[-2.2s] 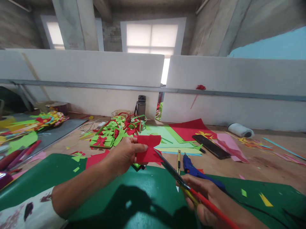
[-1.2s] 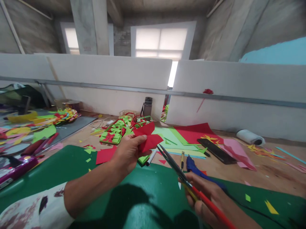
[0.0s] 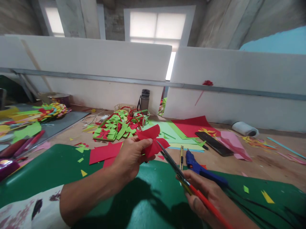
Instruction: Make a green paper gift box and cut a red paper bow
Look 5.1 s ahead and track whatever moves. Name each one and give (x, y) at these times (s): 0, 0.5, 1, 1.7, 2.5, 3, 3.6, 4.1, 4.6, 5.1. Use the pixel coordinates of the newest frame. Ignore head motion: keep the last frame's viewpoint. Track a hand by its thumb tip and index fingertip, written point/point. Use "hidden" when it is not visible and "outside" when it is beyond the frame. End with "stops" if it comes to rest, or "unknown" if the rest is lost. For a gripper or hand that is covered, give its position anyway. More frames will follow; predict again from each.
red paper bow cutout: (153, 141) (152, 140) (153, 140) (153, 141) (156, 144) (153, 143) (152, 143) (150, 139) (147, 136) (150, 140)
left hand: (153, 142)/(149, 140) (152, 139)/(148, 137) (154, 140)/(149, 138) (155, 141)/(151, 139) (158, 146)/(155, 142) (157, 144)/(152, 141) (157, 145)/(154, 140) (153, 141)/(150, 138) (151, 138)/(148, 134) (155, 143)/(152, 139)
right hand: (183, 193)/(173, 181) (188, 196)/(175, 180) (187, 201)/(171, 182) (188, 196)/(176, 181) (189, 191)/(179, 180) (190, 193)/(178, 183) (193, 197)/(177, 187) (186, 195)/(174, 181) (179, 190)/(168, 177) (182, 194)/(170, 182)

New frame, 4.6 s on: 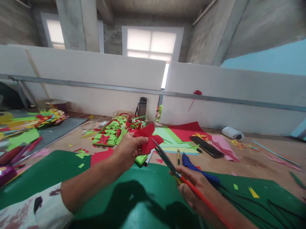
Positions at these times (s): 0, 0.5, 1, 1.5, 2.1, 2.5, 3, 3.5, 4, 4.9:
red paper bow cutout: (148, 138) (150, 141) stops
left hand: (152, 140)/(148, 136) (155, 144)/(152, 141) (155, 143)/(152, 143) (153, 144)/(152, 142) (153, 144)/(154, 140) (153, 144)/(153, 140) (154, 144)/(154, 140) (153, 145)/(151, 141) stops
right hand: (177, 183)/(167, 176) (180, 186)/(169, 180) (180, 187)/(172, 186) (180, 185)/(171, 185) (179, 187)/(174, 187) (178, 189)/(174, 187) (186, 185)/(171, 180) (183, 187)/(171, 183) (186, 187)/(172, 183) (179, 190)/(176, 188)

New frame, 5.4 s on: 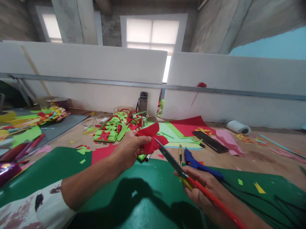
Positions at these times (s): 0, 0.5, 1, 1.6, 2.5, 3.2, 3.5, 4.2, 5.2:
red paper bow cutout: (152, 138) (149, 134) (150, 134) (151, 134) (151, 135) (152, 136) (152, 136) (152, 136) (160, 147)
scissors with red and yellow handles: (185, 176) (185, 176) (184, 175) (183, 176) (183, 176) (184, 177) (184, 177) (184, 178) (195, 163)
left hand: (154, 139)/(150, 138) (151, 136)/(148, 136) (153, 135)/(151, 135) (154, 135)/(152, 136) (153, 136)/(151, 135) (153, 137)/(152, 137) (153, 136)/(151, 137) (154, 138)/(150, 137) (164, 149)/(156, 152)
right hand: (188, 188)/(174, 175) (187, 188)/(171, 174) (184, 184)/(172, 177) (179, 185)/(171, 177) (176, 185)/(172, 180) (181, 183)/(170, 178) (181, 183)/(171, 179) (176, 185)/(174, 182) (180, 168)/(181, 154)

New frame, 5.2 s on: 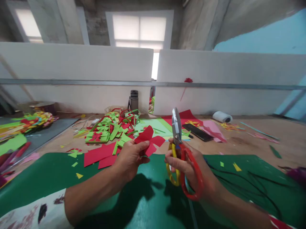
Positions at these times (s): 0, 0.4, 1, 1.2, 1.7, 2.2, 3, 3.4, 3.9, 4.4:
red paper bow cutout: (149, 141) (157, 153) (146, 136) (141, 131) (139, 130) (140, 132) (142, 131) stops
scissors with red and yellow handles: (179, 151) (176, 158) (179, 158) (173, 160) (169, 167) (170, 168) stops
left hand: (152, 142)/(145, 146) (162, 155)/(159, 154) (148, 139)/(143, 140) (142, 134)/(138, 134) (140, 134)/(137, 135) (141, 135)/(138, 138) (145, 134)/(141, 136) stops
right hand: (166, 157)/(168, 145) (163, 162)/(167, 154) (174, 153)/(166, 150) (178, 159)/(165, 164) (175, 170)/(163, 167) (173, 171)/(161, 167) (172, 170)/(160, 167) (170, 173)/(159, 172) (169, 177)/(160, 171) (166, 180)/(162, 170)

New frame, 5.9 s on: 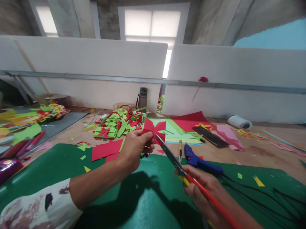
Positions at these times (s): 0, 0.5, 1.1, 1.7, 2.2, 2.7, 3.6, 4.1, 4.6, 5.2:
red paper bow cutout: (154, 132) (154, 133) (155, 133) (155, 133) (155, 133) (148, 125) (169, 158) (168, 156) (166, 160) (168, 153)
scissors with red and yellow handles: (184, 174) (184, 175) (184, 175) (184, 175) (184, 175) (200, 164) (188, 148) (189, 151) (186, 150) (193, 152)
left hand: (155, 133)/(153, 138) (156, 135)/(153, 139) (156, 134)/(153, 140) (156, 135)/(154, 140) (156, 135)/(153, 139) (151, 130)/(149, 130) (173, 156)/(166, 148) (170, 156)/(165, 154) (168, 159)/(166, 156) (170, 155)/(167, 156)
right hand: (182, 188)/(172, 176) (182, 180)/(173, 180) (186, 182)/(175, 182) (184, 182)/(177, 187) (185, 182)/(181, 191) (195, 169)/(183, 161) (176, 156)/(175, 139) (177, 153)/(178, 140) (176, 158)/(176, 143) (180, 155)/(182, 144)

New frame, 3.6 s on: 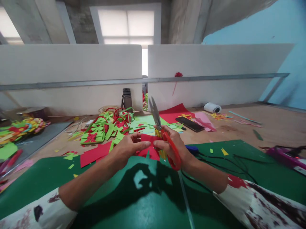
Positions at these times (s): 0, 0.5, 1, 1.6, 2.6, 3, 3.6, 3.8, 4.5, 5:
red paper bow cutout: (149, 146) (149, 145) (148, 149) (149, 143) (133, 137) (133, 142) (134, 146) stops
scissors with red and yellow handles: (163, 135) (165, 137) (162, 137) (168, 137) (174, 151) (174, 157) (172, 161) stops
left hand: (151, 144)/(147, 139) (151, 144)/(148, 144) (149, 147)/(148, 146) (151, 144)/(149, 145) (133, 138)/(130, 137) (131, 143)/(129, 137) (134, 146)/(130, 140) (134, 145)/(130, 139) (134, 147)/(131, 141) (134, 148)/(132, 143)
right hand: (154, 143)/(153, 129) (155, 141)/(156, 130) (155, 145)/(155, 133) (157, 142)/(159, 133) (176, 164)/(166, 155) (181, 172)/(166, 165) (175, 173)/(168, 168) (175, 173)/(168, 168) (173, 174)/(167, 168) (174, 176)/(164, 168)

